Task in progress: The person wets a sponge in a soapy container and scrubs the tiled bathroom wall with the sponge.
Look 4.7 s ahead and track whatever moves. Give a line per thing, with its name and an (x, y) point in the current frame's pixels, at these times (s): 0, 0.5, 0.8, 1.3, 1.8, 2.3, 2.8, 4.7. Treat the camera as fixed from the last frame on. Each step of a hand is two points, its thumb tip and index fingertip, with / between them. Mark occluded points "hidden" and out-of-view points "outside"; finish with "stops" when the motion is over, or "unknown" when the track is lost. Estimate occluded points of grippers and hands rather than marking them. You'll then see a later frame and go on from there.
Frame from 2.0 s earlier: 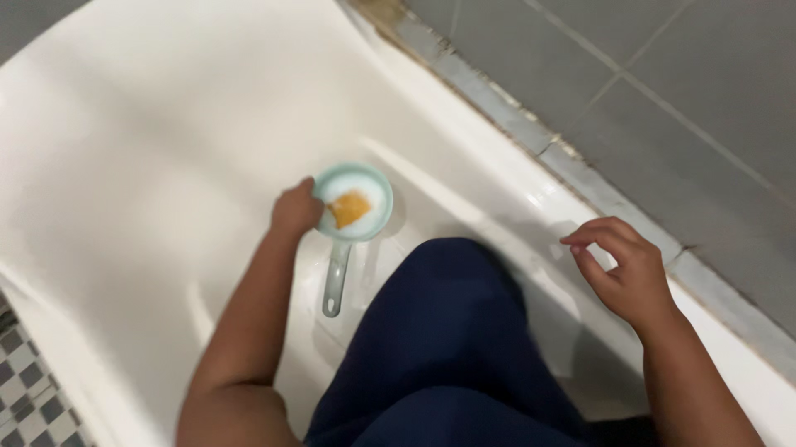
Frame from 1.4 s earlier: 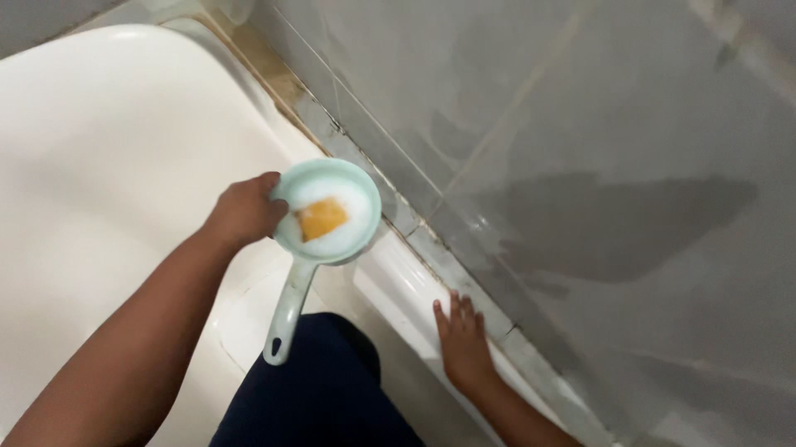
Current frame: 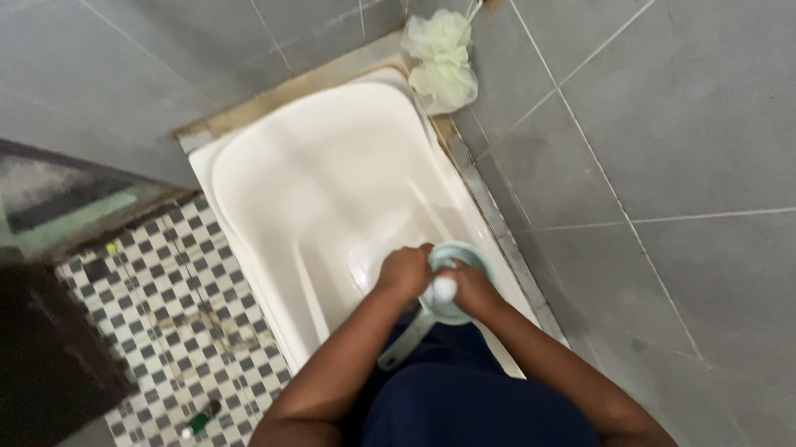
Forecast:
mint green plastic dipper: (455, 283) (432, 230) (408, 150) (343, 0) (367, 9) (375, 17) outside outside
yellow and green sponge: (445, 288) (448, 258) (453, 209) (440, 164) (443, 183) (446, 196) (495, 190) (669, 52)
left hand: (431, 268)/(430, 254) (414, 238)/(422, 227) (408, 200)/(413, 187) (354, 131)/(350, 121) (373, 105)/(366, 101) (387, 116)/(373, 111) (364, 191)/(370, 179) outside
right hand: (448, 291)/(436, 278) (445, 258)/(436, 251) (449, 215)/(439, 178) (435, 147)/(433, 130) (436, 162)/(440, 149) (445, 168)/(448, 163) (495, 198)/(495, 165) (627, 93)/(641, 66)

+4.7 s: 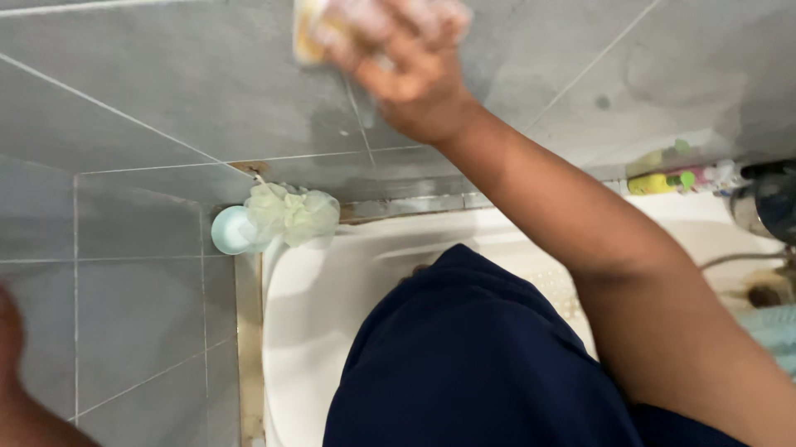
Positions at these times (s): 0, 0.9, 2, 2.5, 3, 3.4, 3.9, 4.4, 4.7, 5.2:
yellow and green sponge: (326, 27) (272, 41) (328, 86) (378, 46) (409, 43) outside (512, 15) (488, 91) (503, 67) (489, 52)
left hand: (92, 285)/(23, 253) outside outside unknown
right hand: (359, 87)/(337, 69) (314, 98)/(267, 85) (360, 122)/(329, 118) (378, 99)/(360, 92) (422, 65)/(401, 60) (495, 39)/(475, 16) (511, 52)/(496, 40) (494, 106)/(484, 100) (502, 98)/(496, 89) (482, 96)/(475, 84)

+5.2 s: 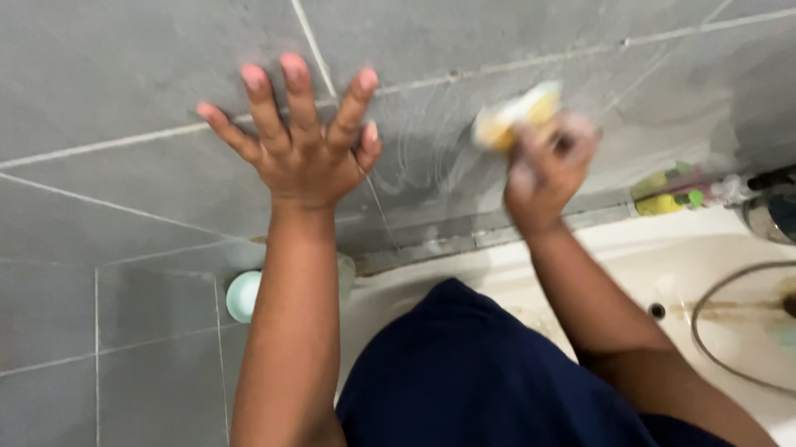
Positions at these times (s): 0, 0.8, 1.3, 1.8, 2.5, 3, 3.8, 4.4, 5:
yellow and green sponge: (517, 119) (396, 214) (397, 205) (395, 105) (317, 105) (315, 134) (480, 131) (371, 184) (357, 188)
left hand: (366, 129)/(371, 73) (351, 137)/(363, 80) (344, 134)/(359, 84) (349, 116)/(339, 56) (381, 110)/(323, 107) (382, 133)/(340, 122) (475, 162)/(461, 149) (396, 189)/(375, 179) (389, 191)/(363, 189)
right hand: (512, 161)/(507, 152) (400, 227)/(387, 223) (401, 221)/(389, 216) (428, 131)/(406, 118) (683, 72)/outside (670, 88)/outside (664, 89)/(700, 14) (599, 189)/(588, 157) (605, 223)/(590, 196)

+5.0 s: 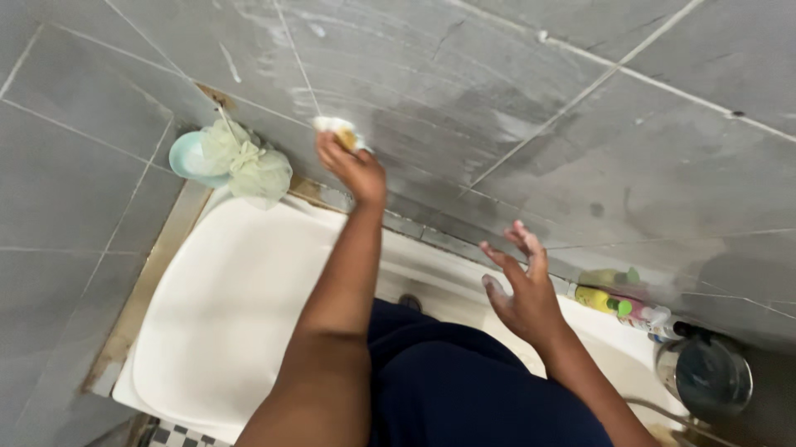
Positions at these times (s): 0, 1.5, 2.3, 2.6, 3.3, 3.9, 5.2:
yellow and green sponge: (341, 134) (495, 76) (332, 21) (244, 4) (363, 84) (412, 144) (371, 117)
left hand: (366, 154)/(344, 137) (469, 104)/(483, 84) (348, 74)/(338, 41) (283, 53)/(271, 16) (349, 100)/(349, 85) (390, 152)/(389, 134) (376, 140)/(358, 112)
right hand: (481, 280)/(480, 250) (441, 242)/(433, 229) (409, 226)/(397, 200) (412, 232)/(421, 175) (411, 238)/(417, 194) (419, 245)/(422, 201) (438, 252)/(440, 214)

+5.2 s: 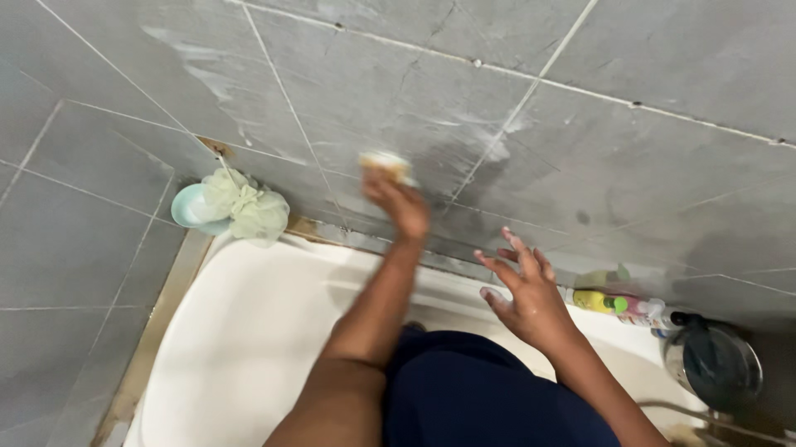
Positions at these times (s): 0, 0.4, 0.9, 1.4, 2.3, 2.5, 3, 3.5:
yellow and green sponge: (387, 168) (328, 136) (365, 113) (417, 87) (480, 107) (446, 179) (432, 187) (418, 183)
left hand: (394, 188)/(375, 166) (347, 152)/(328, 141) (381, 141)/(356, 123) (410, 118)/(398, 104) (452, 138)/(479, 128) (442, 190)/(458, 181) (429, 198)/(444, 192) (408, 191)/(422, 189)
right hand: (482, 294)/(479, 257) (489, 295)/(485, 259) (483, 296)/(477, 257) (466, 286)/(461, 247) (439, 272)/(438, 234) (448, 265)/(446, 230) (453, 267)/(448, 228) (450, 272)/(445, 233)

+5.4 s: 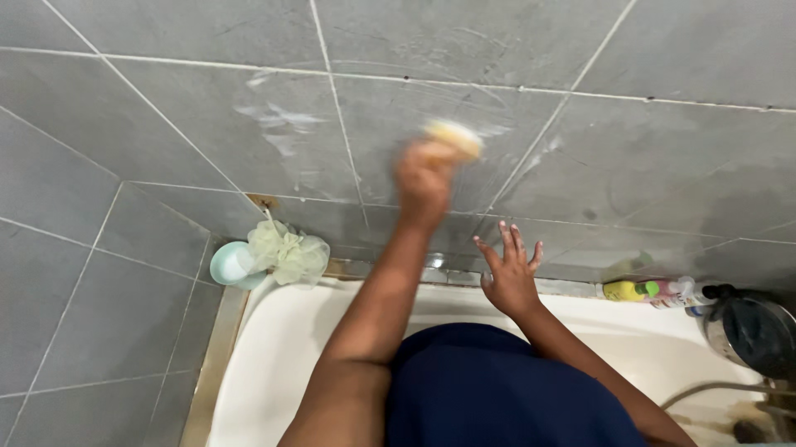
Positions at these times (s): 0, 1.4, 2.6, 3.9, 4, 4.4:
yellow and green sponge: (453, 140) (326, 179) (495, 111) (270, 104) (381, 117) (346, 27)
left hand: (444, 153)/(436, 146) (336, 184)/(315, 177) (468, 130)/(471, 114) (282, 125)/(268, 110) (359, 134)/(351, 121) (349, 75)/(356, 59)
right hand: (488, 278)/(477, 241) (499, 273)/(491, 242) (493, 266)/(486, 232) (462, 244)/(469, 208) (453, 248)/(458, 212) (471, 252)/(480, 217)

